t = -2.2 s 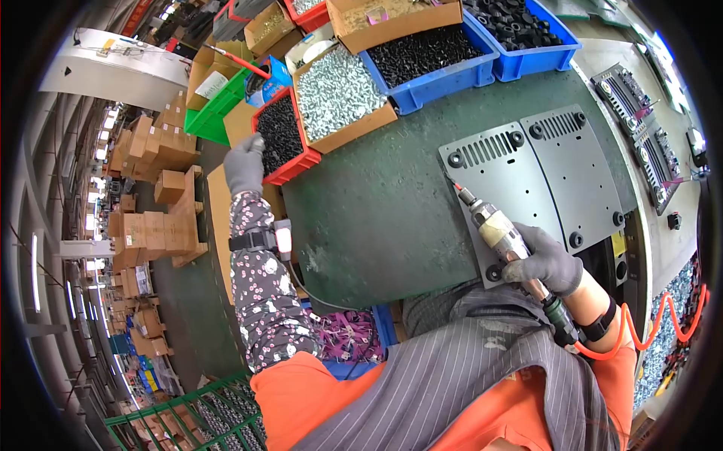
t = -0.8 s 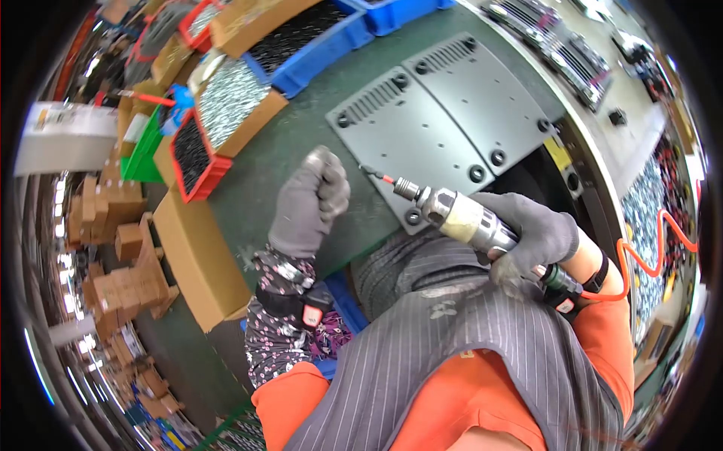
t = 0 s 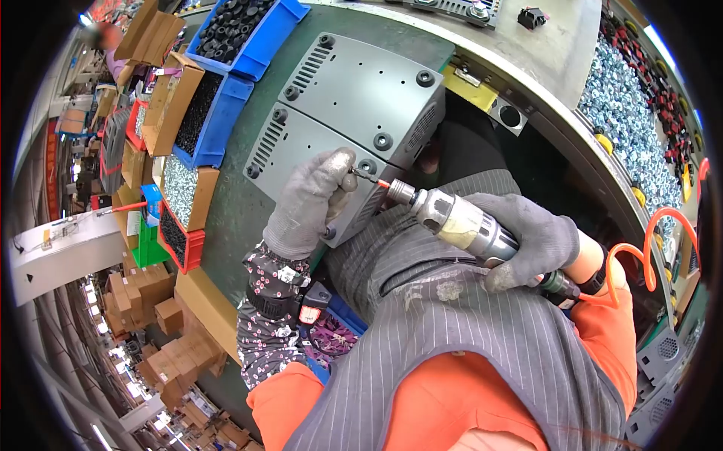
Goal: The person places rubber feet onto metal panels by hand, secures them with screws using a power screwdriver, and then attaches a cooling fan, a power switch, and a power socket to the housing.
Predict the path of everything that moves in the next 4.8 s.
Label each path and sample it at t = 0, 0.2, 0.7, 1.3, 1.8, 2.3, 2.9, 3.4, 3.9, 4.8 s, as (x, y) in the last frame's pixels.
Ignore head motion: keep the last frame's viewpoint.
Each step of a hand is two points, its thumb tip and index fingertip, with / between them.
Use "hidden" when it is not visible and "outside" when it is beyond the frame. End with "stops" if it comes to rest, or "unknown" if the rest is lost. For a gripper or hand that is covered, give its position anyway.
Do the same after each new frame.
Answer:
power screwdriver: (465, 228) (469, 225) (483, 214) (470, 207) (477, 209) (382, 224) (379, 232) (428, 191) (426, 191) (402, 188)
gray L-shaped metal panel: (291, 152) (291, 152) (291, 152) (291, 152) (291, 152) (291, 152) (291, 152) (286, 192) (293, 141) (288, 134)
left hand: (344, 150)/(349, 173) (365, 150)/(370, 160) (290, 152)/(298, 133) (287, 150)/(299, 136) (274, 167)/(279, 149) (266, 197)/(286, 190) (301, 261)/(324, 248) (321, 266)/(296, 276) (292, 160)/(261, 173) (286, 158)/(256, 164)
right hand: (488, 284)/(453, 218) (487, 280)/(457, 213) (497, 252)/(475, 202) (484, 240)/(465, 195) (493, 248)/(473, 199) (401, 272)/(363, 217) (394, 276)/(356, 223) (447, 248)/(403, 191) (452, 244)/(412, 190) (414, 252)/(383, 185)

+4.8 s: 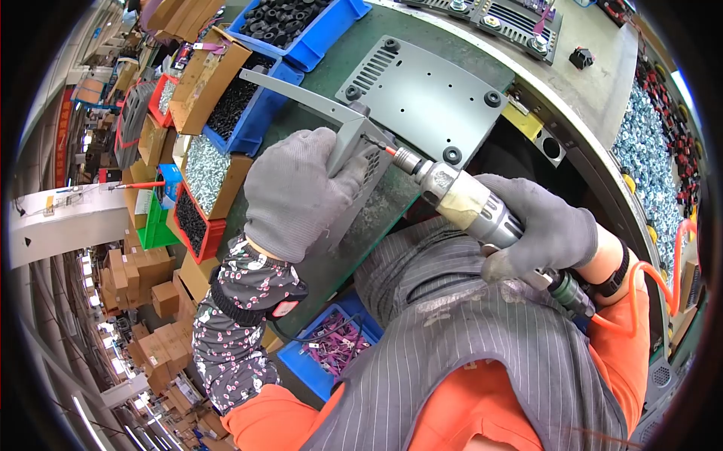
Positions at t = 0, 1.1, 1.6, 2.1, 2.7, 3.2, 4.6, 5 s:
power screwdriver: (472, 209) (590, 186) (576, 133) stops
gray L-shaped metal panel: (348, 133) (341, 165) (340, 163) (317, 195) (322, 160) (342, 181) stops
gray L-shaped metal panel: (424, 101) (424, 101) (424, 101) (482, 87) (380, 84) (407, 89) stops
red and black power switch: (578, 56) (578, 56) (578, 56) hidden hidden (579, 62) (533, 113) (455, 66)
left hand: (360, 160)/(325, 160) (301, 250)/(294, 219) (279, 237)/(260, 231) (327, 268)/(279, 244) (356, 229)/(348, 230) (416, 258)/(414, 253) (445, 295)/(467, 275) (429, 66)/(412, 42)
right hand: (490, 272)/(462, 204) (572, 173)/(571, 186) (515, 145)/(492, 165) (608, 131)/(574, 108) (433, 94)/(429, 33) (572, 64)/(575, 42) (552, 131)/(545, 102) (492, 60)/(488, 56)

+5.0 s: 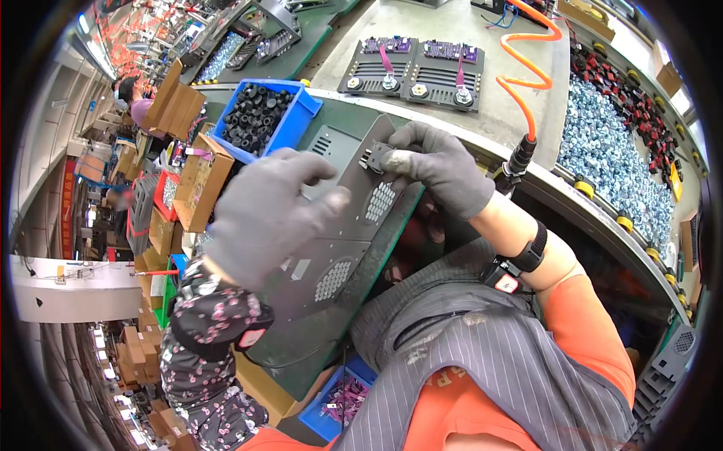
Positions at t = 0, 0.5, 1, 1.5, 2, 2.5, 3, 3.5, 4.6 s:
gray L-shaped metal panel: (311, 276) (311, 276) (311, 276) (311, 276) (311, 276) (269, 258) (275, 252) (286, 255) (276, 234)
gray L-shaped metal panel: (356, 186) (375, 193) (352, 180) (364, 202) (337, 181) (337, 181) (337, 181) (337, 181) (306, 198)
red and black power switch: (377, 159) (369, 156) (375, 150) (308, 213) (373, 151) stops
red and black power switch: hidden hidden hidden hidden (308, 245) (328, 266) (314, 271) (323, 272) (311, 258)
left hand: (332, 190)/(323, 170) (369, 169)/(337, 179) (317, 116)/(316, 109) (247, 248)/(250, 186) (240, 276)/(229, 238) (314, 303)/(276, 291) (316, 308)/(282, 287) (314, 313)/(277, 291) (286, 289)/(275, 280)
right hand: (387, 158)/(389, 151) (383, 172)/(373, 114) (360, 169)/(358, 105) (294, 262)/(247, 220) (310, 277)/(275, 252) (321, 289)/(329, 259) (321, 288)/(322, 270) (317, 294)/(319, 274) (313, 264)/(309, 238)

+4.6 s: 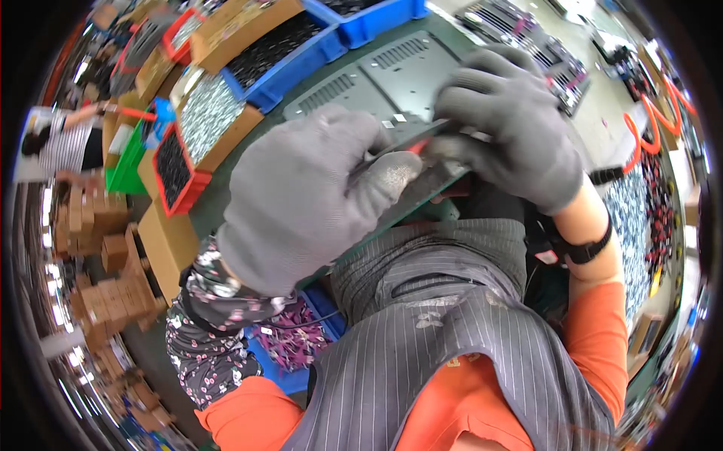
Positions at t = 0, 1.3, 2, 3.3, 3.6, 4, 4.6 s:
power screwdriver: (602, 176) (602, 176) (602, 176) (602, 176) (586, 176) (593, 183) (592, 189)
gray L-shaped metal panel: (345, 99) (350, 147) stops
gray L-shaped metal panel: (412, 79) (428, 83) (442, 90) (458, 96) stops
left hand: (400, 165)/(372, 146) (236, 244)/(226, 246) (236, 234)/(231, 238) (331, 123)/(323, 116) (299, 44)/(293, 33) (304, 49)/(293, 53) (264, 47)/(273, 43)
right hand: (440, 151)/(458, 117) (387, 55)/(415, 56) (433, 140)/(460, 143) (656, 207)/(647, 188) (590, 174)/(583, 180) (580, 179)/(576, 185) (564, 209)/(558, 199)

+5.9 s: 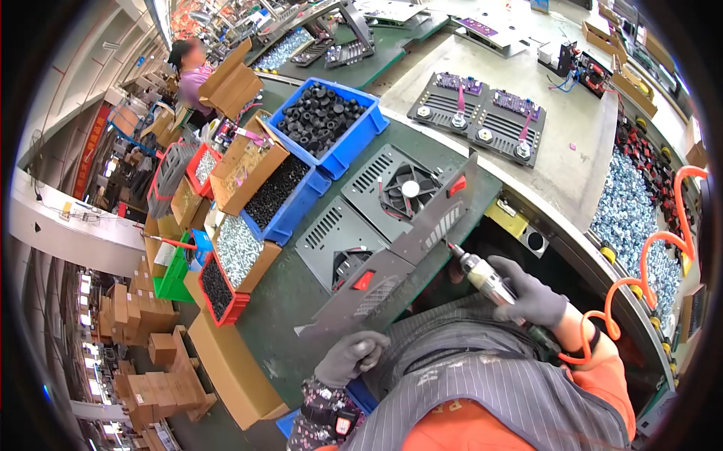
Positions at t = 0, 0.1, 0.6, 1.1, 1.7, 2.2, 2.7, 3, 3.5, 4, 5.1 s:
power screwdriver: (493, 285) (489, 286) (519, 310) (517, 309) (531, 261) (525, 259) (535, 263) (535, 266) (534, 257) (548, 262) (420, 299)
black cooling fan: (409, 189) (409, 189) (409, 189) (409, 189) (409, 189) (397, 188) (415, 216) (426, 213) (424, 217) (418, 226) (418, 226)
left hand: (365, 340)/(383, 339) (396, 329)/(413, 326) (434, 255)/(452, 253) (442, 256)/(458, 257) (339, 224)/(333, 202) (396, 209)/(388, 203) (419, 198)/(425, 214) (425, 201)/(429, 214) (432, 200)/(435, 213) (360, 187)/(375, 186) (298, 214)/(325, 205)
right hand: (494, 308)/(488, 277) (489, 308)/(483, 294) (528, 343)/(512, 307) (525, 343)/(508, 304) (536, 303)/(525, 261) (529, 301)/(519, 259) (532, 300)/(528, 261) (530, 296)/(529, 258) (533, 301)/(524, 244) (549, 306)/(541, 263) (425, 358)/(410, 293)

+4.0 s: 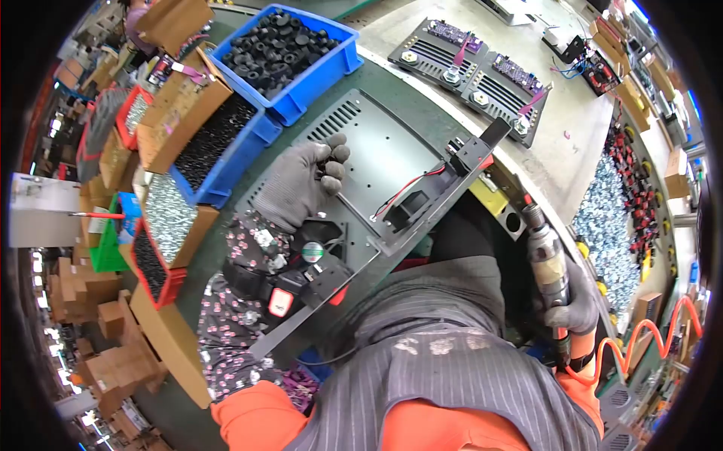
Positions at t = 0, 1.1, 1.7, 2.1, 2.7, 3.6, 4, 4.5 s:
power screwdriver: (548, 268) (422, 324) (485, 338) (508, 314) (475, 301) (455, 314) (474, 330) (481, 325)
left hand: (324, 140)/(344, 141) (244, 203)/(287, 185) (302, 240)/(311, 216) (408, 248)/(376, 206) (401, 237)/(372, 207) (336, 343)/(350, 337) (388, 269)/(418, 268) (414, 260)/(441, 260)
right hand: (548, 321)/(535, 263) (428, 392)/(407, 311) (485, 408)/(468, 320) (512, 359)/(497, 303) (482, 340)/(468, 300) (464, 352)/(450, 310) (483, 368)/(468, 321) (491, 362)/(475, 316)

